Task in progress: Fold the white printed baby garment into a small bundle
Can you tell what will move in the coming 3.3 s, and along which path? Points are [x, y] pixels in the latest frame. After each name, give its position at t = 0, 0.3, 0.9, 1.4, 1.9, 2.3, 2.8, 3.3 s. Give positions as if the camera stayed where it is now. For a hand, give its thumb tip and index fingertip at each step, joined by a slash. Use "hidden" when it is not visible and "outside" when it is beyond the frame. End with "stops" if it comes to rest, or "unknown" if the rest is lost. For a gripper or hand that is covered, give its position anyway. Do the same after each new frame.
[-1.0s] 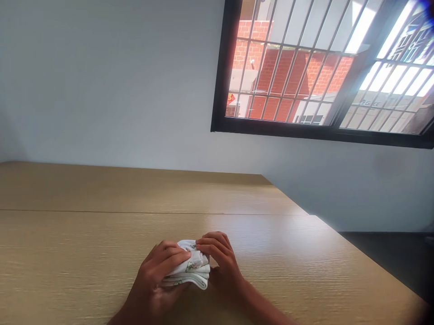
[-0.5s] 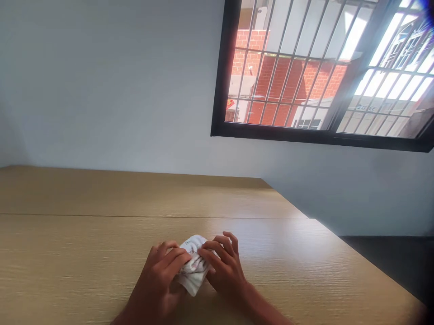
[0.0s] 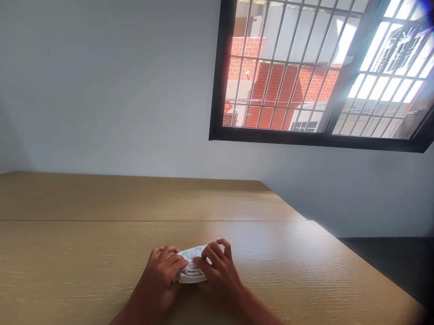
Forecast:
white printed baby garment: [193, 265] [188, 262] [189, 265] [189, 267] [189, 266] [189, 266] [188, 276] [187, 278]
left hand: [177, 272]/[191, 268] [172, 274]/[185, 262] [185, 274]/[189, 269] [186, 269]/[192, 268] [185, 274]/[195, 266] [187, 274]/[194, 269] [184, 288]/[190, 284] [177, 292]/[187, 283]
right hand: [203, 266]/[196, 262] [193, 277]/[191, 262] [203, 276]/[200, 274] [199, 277]/[195, 268] [193, 278]/[191, 270] [196, 275]/[190, 266] [193, 278]/[194, 280] [202, 272]/[196, 270]

